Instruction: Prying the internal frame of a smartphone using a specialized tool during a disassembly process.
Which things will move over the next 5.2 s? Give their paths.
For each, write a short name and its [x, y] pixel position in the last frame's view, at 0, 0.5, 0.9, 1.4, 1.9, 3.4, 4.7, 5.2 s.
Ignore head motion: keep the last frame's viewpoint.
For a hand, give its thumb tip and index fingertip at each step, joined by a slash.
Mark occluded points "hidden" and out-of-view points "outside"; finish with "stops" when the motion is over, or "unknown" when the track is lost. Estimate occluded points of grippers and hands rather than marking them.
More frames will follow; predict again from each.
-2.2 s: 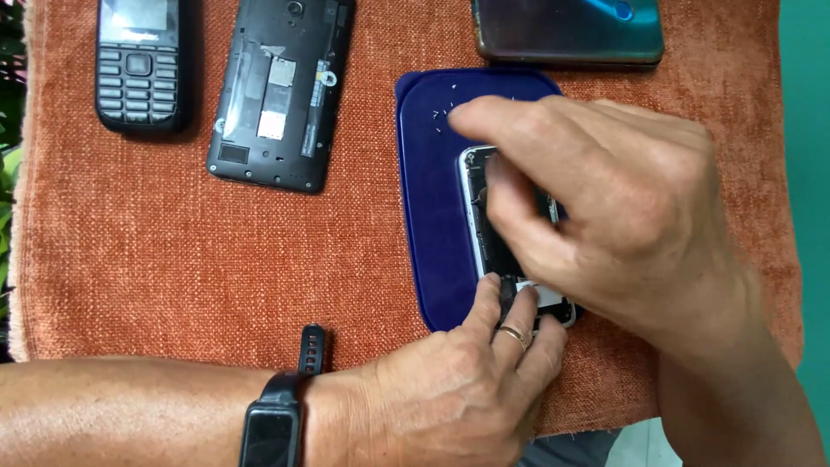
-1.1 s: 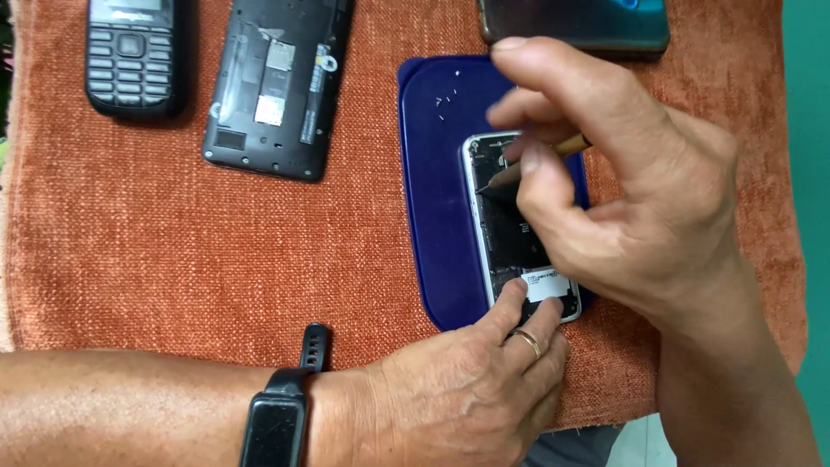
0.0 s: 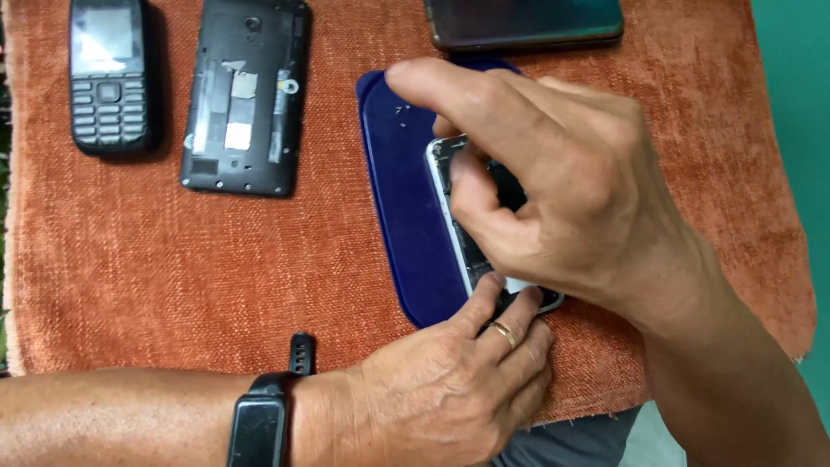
thin brown-handled precision screwdriver: hidden hidden [448, 177] [464, 164] [447, 176] [449, 177] [445, 178] [472, 149]
left hand: [529, 400]/[552, 359] [530, 403]/[545, 359] [528, 405]/[539, 369] [530, 403]/[537, 374] [532, 402]/[542, 369] [531, 399]/[542, 365] [530, 396]/[545, 355] [529, 395]/[542, 353]
right hand: [473, 133]/[409, 79] [449, 120]/[408, 98] [451, 119]/[422, 74] [470, 124]/[423, 85] [460, 123]/[420, 90] [439, 117]/[426, 103] [450, 121]/[398, 101] [434, 132]/[406, 86]

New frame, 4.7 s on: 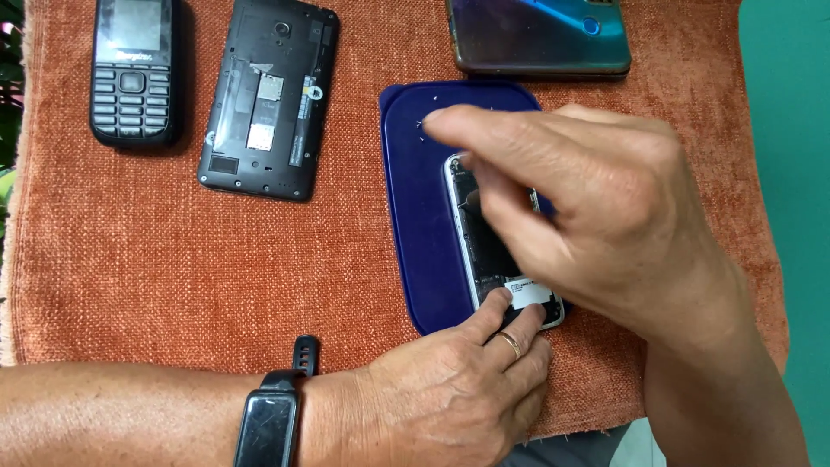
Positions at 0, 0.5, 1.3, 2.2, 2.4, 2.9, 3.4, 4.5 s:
thin brown-handled precision screwdriver: [475, 197] [501, 172] [476, 196] hidden hidden hidden [472, 200] [478, 196]
left hand: [534, 413]/[546, 373] [533, 411]/[544, 370] [531, 411]/[543, 378] [491, 390]/[533, 364] [495, 390]/[530, 361] [566, 417]/[581, 376] [527, 411]/[550, 375] [527, 416]/[551, 374]
right hand: [482, 144]/[438, 122] [464, 153]/[445, 108] [492, 144]/[445, 106] [427, 147]/[387, 117] [412, 174]/[413, 186] [473, 184]/[408, 120] [475, 135]/[452, 110] [481, 139]/[459, 109]

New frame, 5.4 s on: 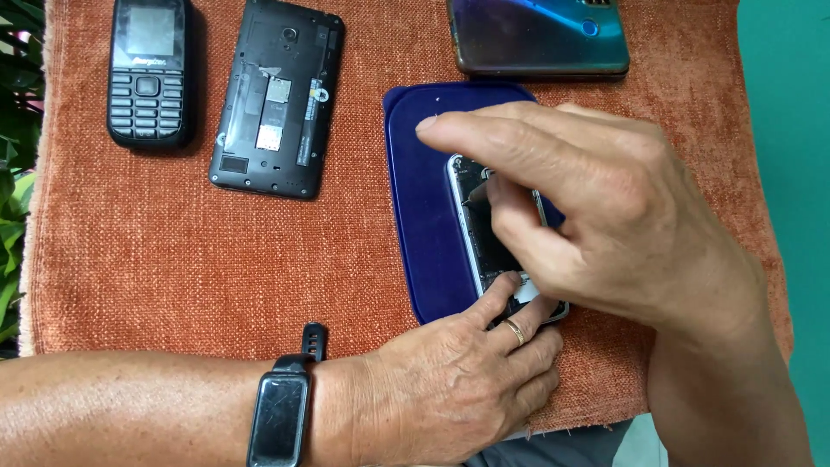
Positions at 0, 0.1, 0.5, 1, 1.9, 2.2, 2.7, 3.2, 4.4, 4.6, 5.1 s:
left hand: [528, 409]/[559, 367] [531, 413]/[559, 368] [537, 409]/[559, 367] [555, 388]/[592, 358] [544, 398]/[564, 356] [544, 398]/[562, 353] [533, 406]/[558, 362] [544, 405]/[561, 356] [544, 392]/[563, 362] [540, 393]/[560, 359] [539, 400]/[560, 362]
right hand: [505, 163]/[433, 129] [493, 154]/[436, 127] [517, 140]/[448, 102] [477, 140]/[437, 103] [509, 136]/[453, 107] [503, 143]/[449, 111] [511, 131]/[454, 117] [460, 152]/[437, 119] [489, 142]/[442, 120] [496, 154]/[438, 113] [479, 141]/[441, 103]

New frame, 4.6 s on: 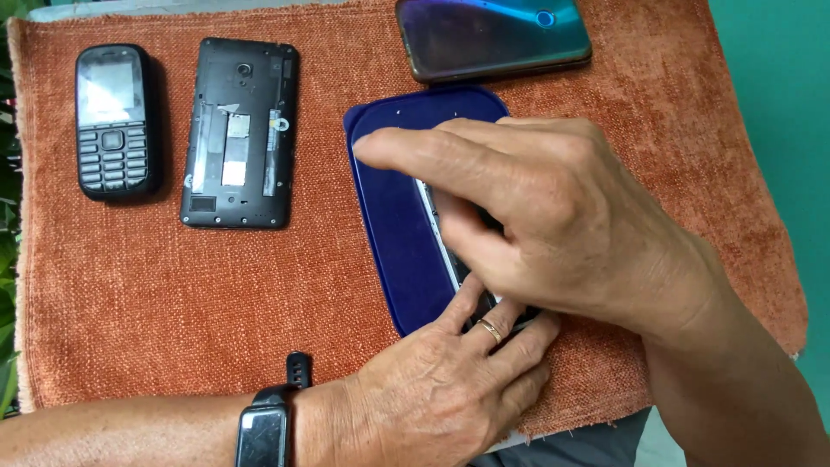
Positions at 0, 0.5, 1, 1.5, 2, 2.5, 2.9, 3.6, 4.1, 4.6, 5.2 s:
left hand: [529, 400]/[550, 363] [531, 408]/[551, 365] [526, 403]/[552, 365] [539, 406]/[557, 364] [543, 412]/[561, 369] [560, 406]/[603, 358] [560, 395]/[591, 353] [534, 397]/[550, 364] [525, 394]/[542, 359] [525, 398]/[541, 367] [528, 393]/[550, 362]
right hand: [443, 169]/[369, 141] [425, 158]/[372, 130] [415, 166]/[386, 133] [454, 150]/[386, 124] [429, 161]/[456, 138] [459, 174]/[383, 123] [470, 162]/[400, 129] [457, 145]/[406, 129] [451, 162]/[385, 142] [434, 155]/[392, 129] [412, 136]/[397, 116]

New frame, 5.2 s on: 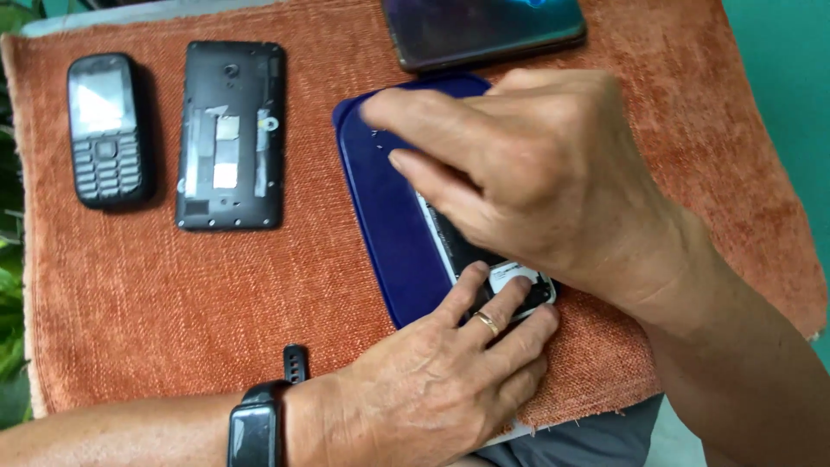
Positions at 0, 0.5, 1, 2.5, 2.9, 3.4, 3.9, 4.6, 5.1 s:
left hand: [525, 390]/[548, 357] [544, 402]/[555, 356] [545, 406]/[555, 364] [538, 397]/[572, 345] [534, 417]/[541, 362] [527, 417]/[531, 346] [508, 456]/[560, 349] [506, 391]/[548, 350] [506, 392]/[548, 353]
right hand: [391, 135]/[372, 116] [448, 150]/[373, 132] [423, 142]/[386, 125] [426, 156]/[347, 134] [401, 145]/[369, 121] [411, 161]/[359, 125] [421, 154]/[348, 124] [443, 169]/[358, 129] [407, 143]/[378, 122]

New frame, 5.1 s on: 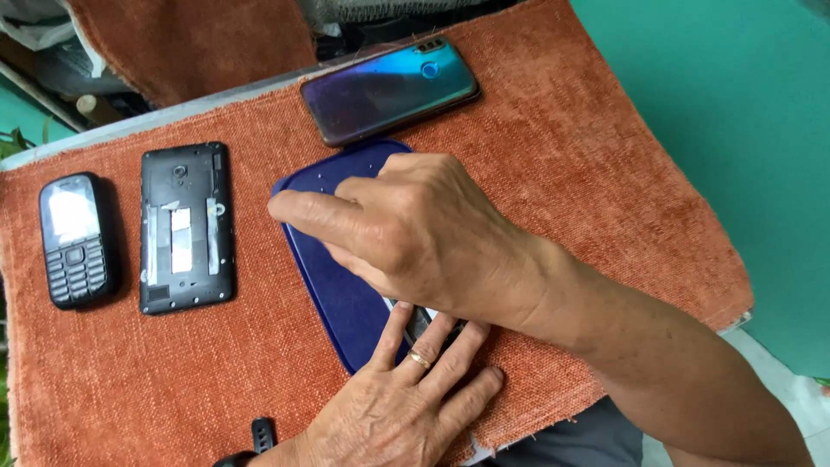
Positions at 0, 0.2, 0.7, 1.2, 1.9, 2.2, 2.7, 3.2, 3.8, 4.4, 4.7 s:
left hand: [464, 419]/[498, 375] outside/[498, 371] outside/[495, 369] outside/[494, 369] [487, 419]/[498, 339] [481, 422]/[487, 360] [478, 423]/[485, 360] [456, 418]/[486, 380] [454, 426]/[488, 379] [468, 433]/[491, 390] [466, 436]/[493, 392]
right hand: [322, 213]/[282, 205] [339, 226]/[257, 215] [338, 203]/[275, 209] [308, 201]/[294, 208] [346, 201]/[278, 222] [334, 191]/[291, 204] [318, 201]/[270, 198] [315, 207]/[281, 189] [312, 201]/[300, 192] [324, 205]/[259, 198] [333, 208]/[254, 209]

